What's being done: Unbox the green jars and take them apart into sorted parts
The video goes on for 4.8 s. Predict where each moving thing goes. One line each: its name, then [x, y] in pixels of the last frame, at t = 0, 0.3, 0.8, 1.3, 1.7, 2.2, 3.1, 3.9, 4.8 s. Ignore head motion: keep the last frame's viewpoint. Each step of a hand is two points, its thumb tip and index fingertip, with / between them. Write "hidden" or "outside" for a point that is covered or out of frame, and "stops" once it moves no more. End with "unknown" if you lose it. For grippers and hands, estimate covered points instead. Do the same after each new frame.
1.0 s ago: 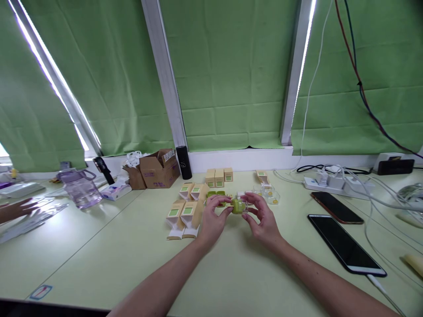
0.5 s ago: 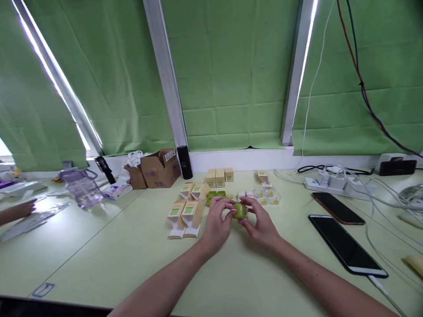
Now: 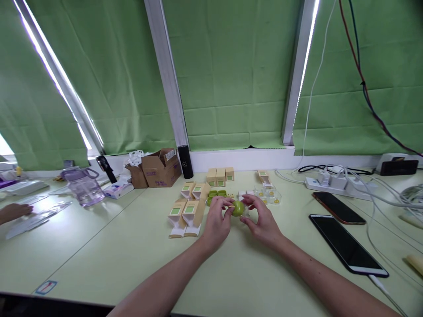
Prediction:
green jar casing: [238, 208] [228, 202] [224, 201] [225, 202] [225, 202] [229, 203] [239, 204] [243, 203] [231, 204]
clear plastic jar shell: [242, 207] [243, 206] [262, 195] [275, 204] [276, 205] [280, 207] stops
small white inner jar: hidden [234, 201] [230, 200] [231, 201] [231, 202] [234, 203] [245, 203] [249, 203] [235, 205]
left hand: [230, 206]/[231, 210] [223, 196]/[222, 199] [221, 194]/[219, 199] [222, 195]/[220, 200] [223, 196]/[220, 201] [227, 200]/[223, 205] [227, 198]/[228, 209] [230, 200]/[227, 203] [234, 202]/[232, 198]
right hand: [243, 217]/[243, 198] [247, 213]/[245, 203] [271, 202]/[266, 204] [290, 209]/[284, 207] [290, 208]/[284, 204] [247, 212]/[239, 204] [245, 208]/[242, 200] [248, 202]/[248, 201] [236, 209]/[234, 200]

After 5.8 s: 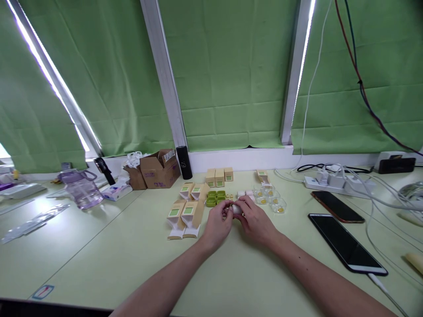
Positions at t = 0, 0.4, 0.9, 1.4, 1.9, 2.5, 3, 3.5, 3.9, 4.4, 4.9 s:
green jar casing: hidden hidden [232, 206] [233, 204] [232, 205] [226, 200] stops
small white inner jar: [237, 209] [235, 208] [239, 206] [239, 204] [240, 204] [249, 197] [249, 198] [251, 197] [253, 205] stops
left hand: [234, 209]/[237, 205] [232, 208]/[236, 207] [235, 212]/[235, 200] [240, 210]/[236, 200] [240, 209]/[235, 200] [227, 201]/[223, 194] [226, 200]/[222, 193] [227, 200]/[222, 193] [227, 201]/[223, 193] [227, 201]/[223, 193] [230, 203]/[225, 194]
right hand: [239, 213]/[232, 205] [239, 213]/[232, 205] [238, 209]/[236, 204] [238, 205]/[237, 204] [241, 202]/[238, 201] [254, 193]/[247, 197] [246, 201]/[246, 193] [254, 201]/[250, 193] [259, 208]/[252, 204] [258, 208]/[251, 206] [259, 207]/[252, 201]

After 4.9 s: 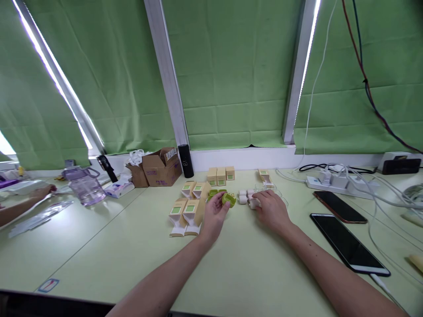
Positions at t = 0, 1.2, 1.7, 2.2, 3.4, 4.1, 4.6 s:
green jar casing: [229, 200] [240, 204] [242, 206] [241, 210] [240, 209] [241, 205] [240, 205]
left hand: [232, 202]/[227, 193] [237, 205]/[232, 198] [231, 203]/[230, 197] [237, 208]/[240, 198] [234, 209]/[236, 209] [236, 211]/[236, 202] [237, 213]/[237, 198]
right hand: [261, 206]/[253, 200] [240, 212]/[242, 199] [241, 213]/[240, 199] [239, 216]/[239, 198] [240, 211]/[238, 204] [242, 208]/[239, 200] [243, 212]/[238, 199]

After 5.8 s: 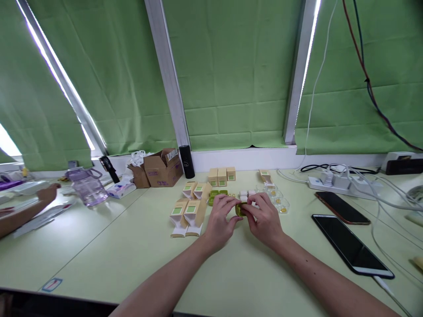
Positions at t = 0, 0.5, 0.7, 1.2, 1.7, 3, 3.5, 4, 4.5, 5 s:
green jar casing: [240, 210] [240, 211] [240, 210] [240, 209] [239, 208] [225, 196] [221, 194] [221, 195] [221, 197] [221, 193]
left hand: [241, 216]/[243, 202] [241, 216]/[244, 203] [240, 216]/[243, 202] [239, 214]/[242, 201] [238, 213]/[240, 200] [225, 202]/[224, 191] [222, 199]/[218, 188] [223, 199]/[220, 190] [222, 195]/[219, 194] [217, 193]/[219, 199]
right hand: [247, 208]/[241, 209] [248, 208]/[242, 211] [248, 207]/[243, 212] [247, 207]/[243, 212] [246, 207]/[243, 212] [246, 208]/[242, 212] [239, 206]/[238, 209] [238, 205]/[237, 207] [237, 212]/[235, 213] [235, 223]/[234, 224]

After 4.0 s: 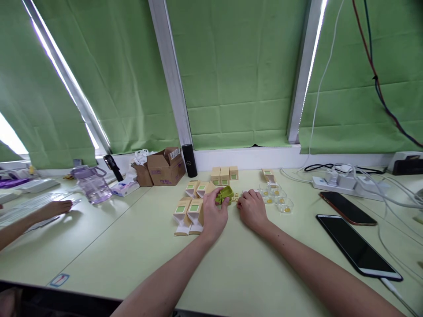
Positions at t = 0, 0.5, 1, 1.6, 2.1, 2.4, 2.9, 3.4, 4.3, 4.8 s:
green jar casing: [225, 194] [224, 196] [224, 192] [227, 197] [229, 207] stops
left hand: [226, 198]/[223, 189] [226, 194]/[222, 193] [220, 192]/[223, 197] [226, 201]/[228, 203] [229, 209]/[228, 216] [228, 211]/[227, 217] [227, 212]/[225, 217] [224, 213]/[225, 210] [219, 175]/[220, 171] [233, 176]/[232, 166]
right hand: [241, 204]/[240, 206] [241, 211]/[239, 212] [238, 222]/[237, 223] [240, 220]/[241, 220] stops

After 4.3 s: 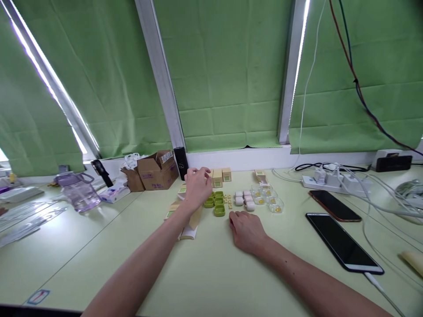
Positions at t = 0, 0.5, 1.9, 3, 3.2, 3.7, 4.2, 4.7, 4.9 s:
tan carton with green label: [227, 174] [227, 174] [234, 172] [231, 223] [231, 223] stops
left hand: [209, 179]/[210, 175] [225, 179]/[224, 169] [233, 177]/[234, 164] [216, 224]/[223, 208] [218, 224]/[224, 209] [218, 221]/[224, 210] [224, 229]/[225, 210] [231, 234]/[228, 215] [233, 231]/[227, 213]
right hand: [235, 226]/[233, 224] [233, 225]/[232, 224] [244, 208]/[244, 210] [245, 232]/[248, 226] [242, 233]/[246, 225] [246, 226]/[247, 222] [246, 221]/[243, 221] [247, 212]/[244, 209] [248, 208]/[245, 205]

